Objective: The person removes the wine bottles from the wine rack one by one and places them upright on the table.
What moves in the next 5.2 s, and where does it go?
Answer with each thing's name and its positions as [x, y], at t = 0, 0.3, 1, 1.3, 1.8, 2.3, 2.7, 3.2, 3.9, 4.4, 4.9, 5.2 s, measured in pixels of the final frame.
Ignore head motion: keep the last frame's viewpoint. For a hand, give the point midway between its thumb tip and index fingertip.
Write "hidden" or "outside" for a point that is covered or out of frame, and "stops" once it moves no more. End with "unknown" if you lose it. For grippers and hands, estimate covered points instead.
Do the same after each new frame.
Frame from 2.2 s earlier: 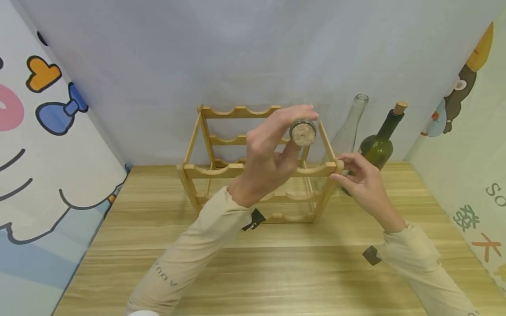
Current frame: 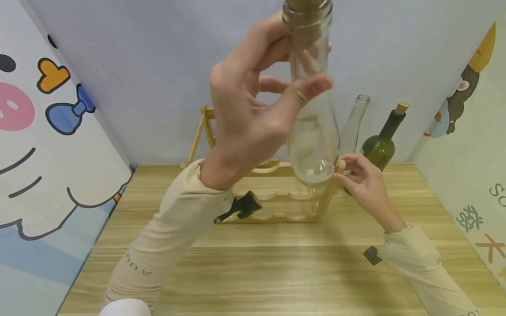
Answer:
clear glass bottle with cork: hidden [311, 119] [298, 138] [288, 147] [278, 160] [270, 171] [267, 179] [265, 185] [263, 194] [262, 201] [261, 205] [262, 207]

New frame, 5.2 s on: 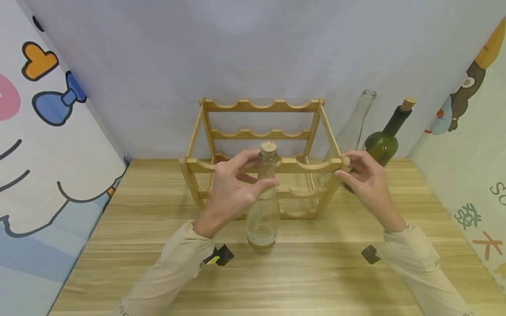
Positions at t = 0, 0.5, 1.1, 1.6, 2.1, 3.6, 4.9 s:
left hand: [270, 168] [272, 172] [270, 175] [272, 176] [261, 169] [187, 151] [193, 159]
right hand: [331, 165] [331, 165] [331, 165] [330, 164] [330, 165] [315, 177] [257, 188]

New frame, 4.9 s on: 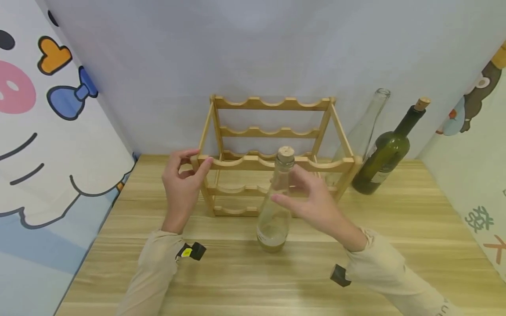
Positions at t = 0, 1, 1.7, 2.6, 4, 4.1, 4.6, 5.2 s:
clear glass bottle with cork: [276, 205] [286, 204] [317, 202] [351, 196] [388, 186] [391, 185] [408, 177] [425, 169]
right hand: [269, 186] [279, 189] [309, 188] [347, 183] [387, 167] [389, 165] [405, 157] [425, 148]

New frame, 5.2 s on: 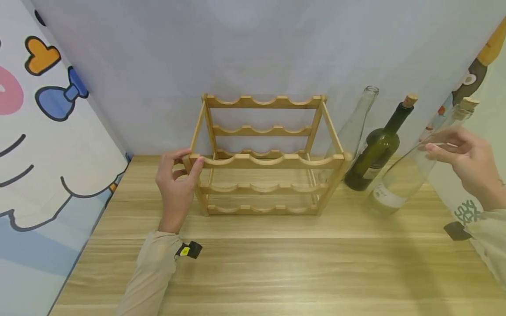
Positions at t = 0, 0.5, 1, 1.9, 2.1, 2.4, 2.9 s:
clear glass bottle with cork: [414, 165] [420, 155] [417, 148] [414, 144] stops
right hand: [413, 144] [419, 133] [415, 125] [415, 119] [415, 120] [415, 121] [418, 123]

